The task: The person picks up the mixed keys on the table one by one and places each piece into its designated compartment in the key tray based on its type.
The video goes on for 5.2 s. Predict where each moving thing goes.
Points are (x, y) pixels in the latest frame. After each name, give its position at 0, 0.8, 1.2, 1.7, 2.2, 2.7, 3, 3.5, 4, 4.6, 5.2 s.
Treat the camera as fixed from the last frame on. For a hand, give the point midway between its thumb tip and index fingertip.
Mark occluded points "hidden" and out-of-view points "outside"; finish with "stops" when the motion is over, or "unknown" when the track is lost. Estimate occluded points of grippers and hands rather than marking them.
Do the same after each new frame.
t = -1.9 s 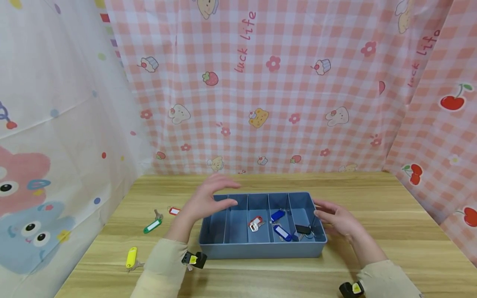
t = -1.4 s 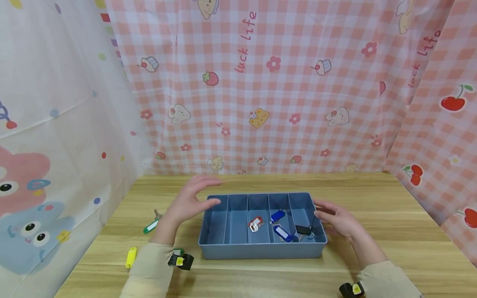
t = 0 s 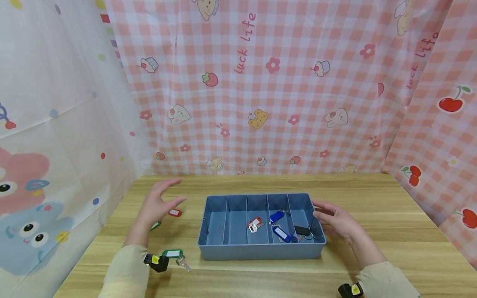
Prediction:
key with red tag: (174, 213) (174, 213) (174, 213) (174, 213) (174, 213) (176, 213) (178, 214) (181, 216) (185, 218) stops
left hand: (184, 187) (175, 191) (174, 197) (173, 202) (172, 205) (174, 210) (175, 211) (177, 213) (179, 216) (182, 212) (187, 207)

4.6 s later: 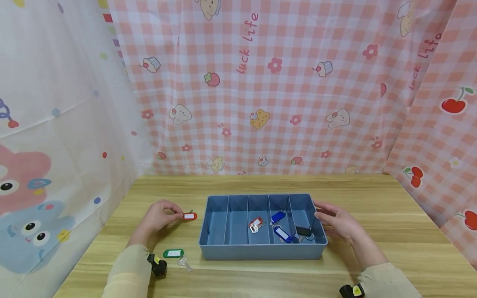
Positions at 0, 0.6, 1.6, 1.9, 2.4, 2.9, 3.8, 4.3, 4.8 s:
key with red tag: (189, 216) (188, 215) (197, 202) (203, 199) (214, 197) (227, 197) (249, 210) (255, 218) (259, 222)
left hand: (183, 212) (188, 207) (197, 194) (202, 190) (213, 186) (226, 187) (249, 200) (255, 208) (258, 212)

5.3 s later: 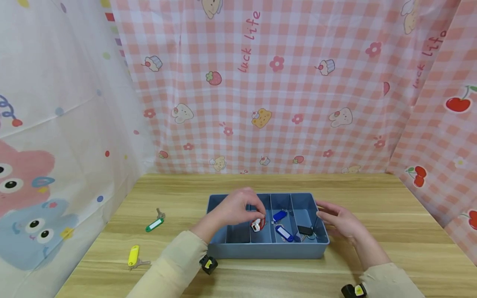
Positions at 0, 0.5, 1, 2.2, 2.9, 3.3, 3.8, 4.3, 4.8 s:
key with red tag: (262, 223) (265, 224) (267, 240) stops
left hand: (263, 213) (263, 214) (261, 211) (239, 217) (215, 218) (202, 220) (194, 229) (191, 239) (190, 246)

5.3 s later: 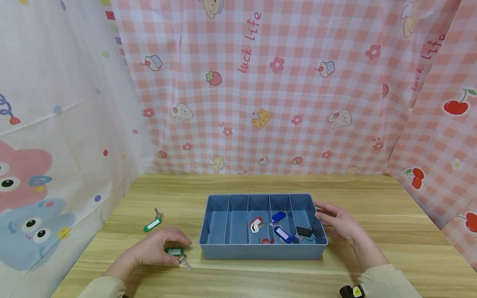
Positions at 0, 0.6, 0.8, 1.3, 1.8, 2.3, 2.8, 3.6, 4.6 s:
key with green tag: (177, 253) (178, 253) (178, 253) (181, 258) (180, 256) (178, 249) (182, 242) (185, 231) (205, 213)
left hand: (188, 249) (187, 250) (186, 250) (185, 250) (184, 246) (183, 240) (183, 232) (187, 218) (206, 202)

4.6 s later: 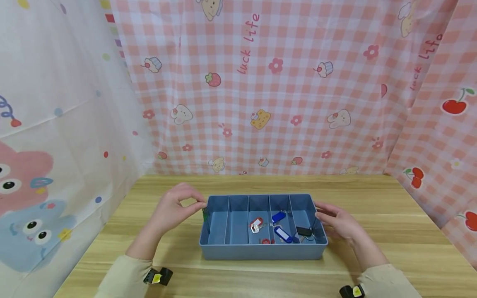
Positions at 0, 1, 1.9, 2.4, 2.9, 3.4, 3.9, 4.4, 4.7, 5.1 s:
key with green tag: (205, 213) (228, 205) (235, 207) (235, 206) (238, 217) stops
left hand: (206, 202) (230, 192) (238, 195) (238, 194) (238, 193) (230, 193) (216, 192) (202, 191) (193, 191) (183, 191)

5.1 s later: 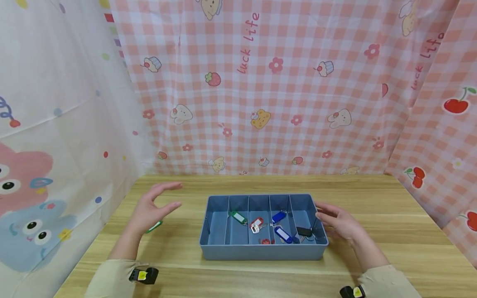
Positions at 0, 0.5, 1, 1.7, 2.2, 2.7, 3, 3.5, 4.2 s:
key with green tag: (154, 226) (154, 226) (154, 226) (154, 226) (154, 226) (158, 219) (158, 219) (162, 220) (169, 217)
left hand: (183, 191) (171, 192) (168, 196) (164, 205) (164, 211) (165, 215) (165, 217) (169, 217) (174, 218)

